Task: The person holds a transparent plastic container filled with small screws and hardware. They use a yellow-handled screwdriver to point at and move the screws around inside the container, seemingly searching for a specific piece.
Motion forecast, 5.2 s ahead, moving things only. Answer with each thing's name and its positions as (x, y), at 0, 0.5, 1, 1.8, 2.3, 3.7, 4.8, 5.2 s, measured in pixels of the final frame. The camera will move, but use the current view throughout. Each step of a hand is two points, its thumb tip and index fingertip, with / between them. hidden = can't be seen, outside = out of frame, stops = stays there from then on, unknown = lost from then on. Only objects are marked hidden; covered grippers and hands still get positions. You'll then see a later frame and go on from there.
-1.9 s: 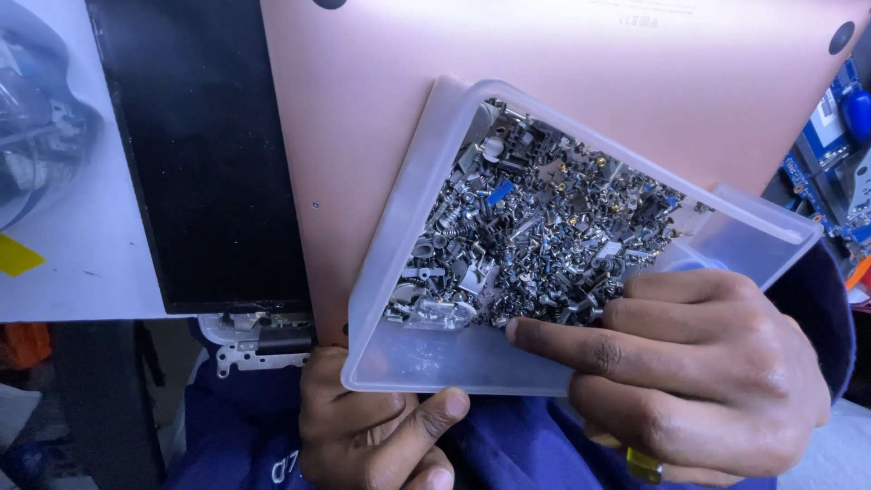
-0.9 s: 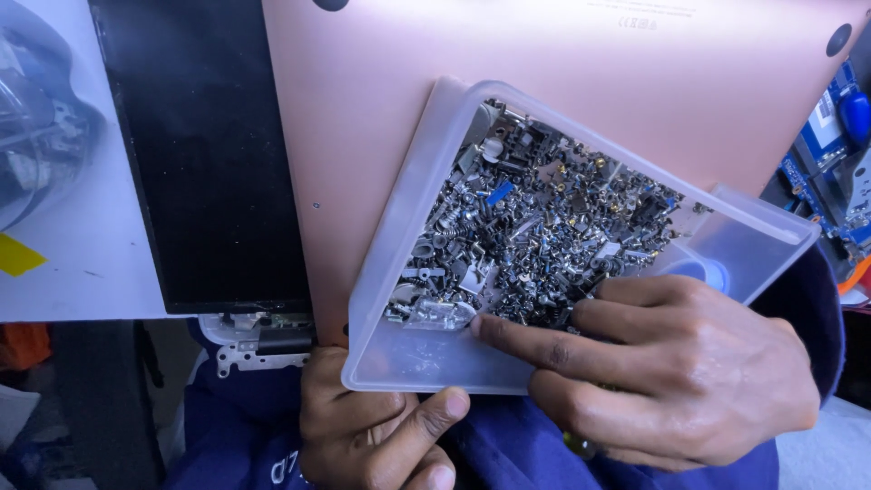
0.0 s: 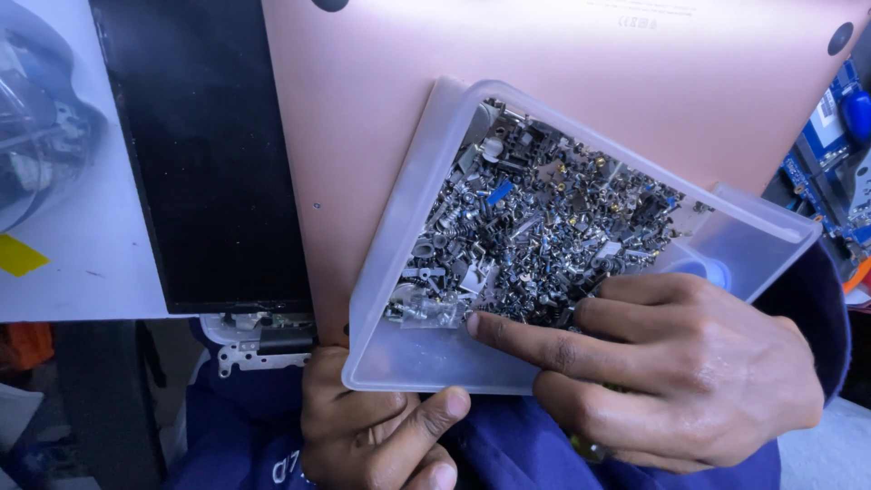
yellow-handled screwdriver: (587, 446) (596, 446) (590, 438) (584, 422) (576, 425) (593, 438) (617, 428) (610, 413)
left hand: (431, 473)/(456, 412) (429, 468)/(454, 409) (431, 469)/(453, 412) (432, 476)/(456, 410) (434, 456)/(451, 410) (428, 449)/(446, 427) (436, 464)/(461, 405) (433, 456)/(456, 408)
right hand: (580, 425)/(556, 394) (580, 420)/(566, 391) (584, 417)/(563, 386) (564, 389)/(560, 370) (561, 398)/(554, 371) (568, 401)/(563, 378) (594, 384)/(582, 366) (617, 388)/(574, 349)

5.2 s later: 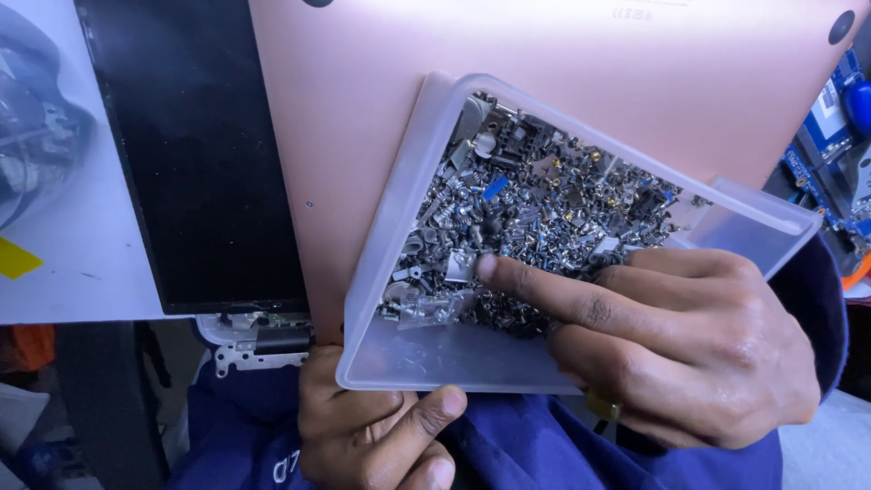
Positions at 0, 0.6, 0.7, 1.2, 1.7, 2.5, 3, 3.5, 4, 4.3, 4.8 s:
yellow-handled screwdriver: (603, 411) (583, 411) (602, 420) (586, 403) (591, 396) (609, 386) (586, 363) (621, 368) (589, 378) (599, 367) (588, 357)
left hand: (425, 455)/(450, 406) (426, 456)/(450, 409) (424, 464)/(445, 411) (421, 459)/(446, 415) (414, 467)/(445, 411) (408, 470)/(445, 409) (419, 463)/(450, 412) (414, 449)/(446, 408) (415, 459)/(442, 417) stops
right hand: (608, 386)/(568, 346) (582, 401)/(567, 358) (599, 398)/(574, 361) (582, 389)/(576, 355) (585, 363)/(581, 351) (605, 346)/(587, 345) (575, 302)/(548, 282) (609, 304)/(588, 294) (582, 336)/(587, 325) (601, 325)/(587, 307) (592, 297)/(591, 305)

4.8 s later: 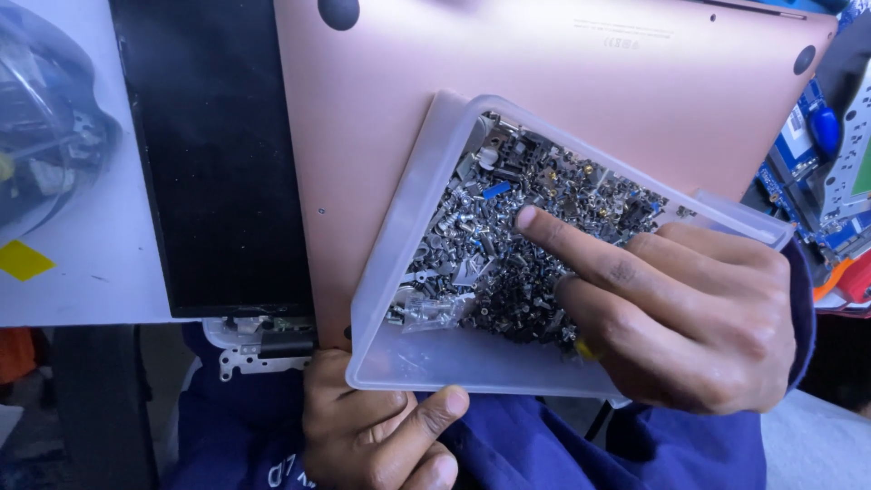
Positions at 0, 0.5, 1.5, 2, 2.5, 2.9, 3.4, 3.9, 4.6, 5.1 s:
yellow-handled screwdriver: (585, 348) (594, 345) (606, 323) (676, 334) (697, 346) (735, 334) (674, 327) (697, 314) (732, 323) (808, 416)
left hand: (426, 446)/(452, 403) (426, 447)/(452, 404) (422, 450)/(452, 408) (423, 441)/(451, 407) (427, 445)/(448, 407) (426, 453)/(451, 406) (424, 446)/(452, 404) (428, 446)/(447, 406) (427, 448)/(441, 415) (428, 451)/(438, 427)
right hand: (589, 292)/(586, 302) (608, 284)/(587, 299) (632, 265)/(597, 281) (675, 261)/(630, 272) (670, 257)/(644, 293) (712, 258)/(673, 315) (660, 278)/(632, 290) (689, 259)/(644, 283) (698, 258)/(670, 268) (737, 333)/(709, 295)

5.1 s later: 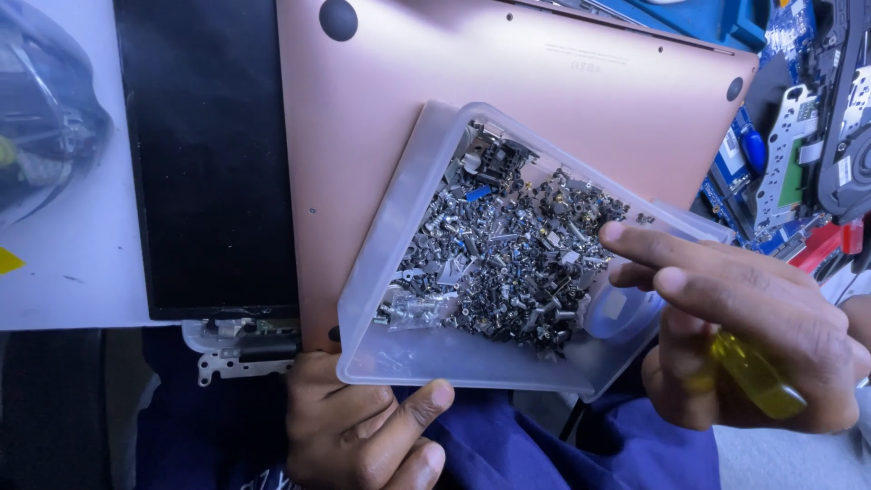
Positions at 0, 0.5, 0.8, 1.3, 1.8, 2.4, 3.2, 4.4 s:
yellow-handled screwdriver: (753, 374) (590, 353) (567, 363) (579, 376) (549, 363) (556, 389) (559, 361) (586, 385)
right hand: (694, 309)/(671, 278) (592, 287)/(567, 292) (571, 288)/(560, 303) (576, 307)/(560, 307) (543, 313)/(552, 311) (541, 342)/(547, 332) (557, 300)/(565, 313) (586, 342)/(564, 333)

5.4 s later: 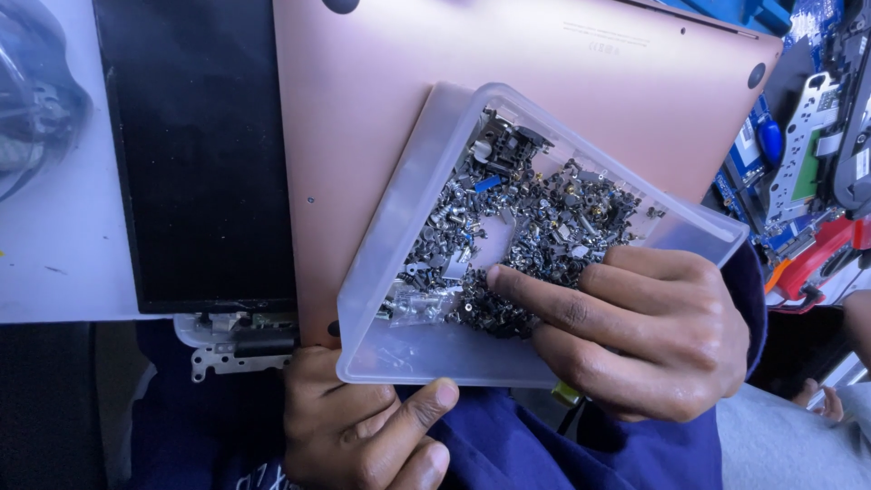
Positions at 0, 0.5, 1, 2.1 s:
clear plastic container of screws: (520, 250) (498, 278) (506, 278) (545, 262)
yellow-handled screwdriver: (568, 393) hidden hidden (617, 391)
left hand: (430, 445)/(442, 407) (411, 414)/(415, 382) (432, 441)/(430, 429) (426, 456)/(443, 451)
right hand: (552, 337)/(559, 336) (571, 425)/(568, 389) (612, 487)/(597, 421) (637, 383)/(581, 334)

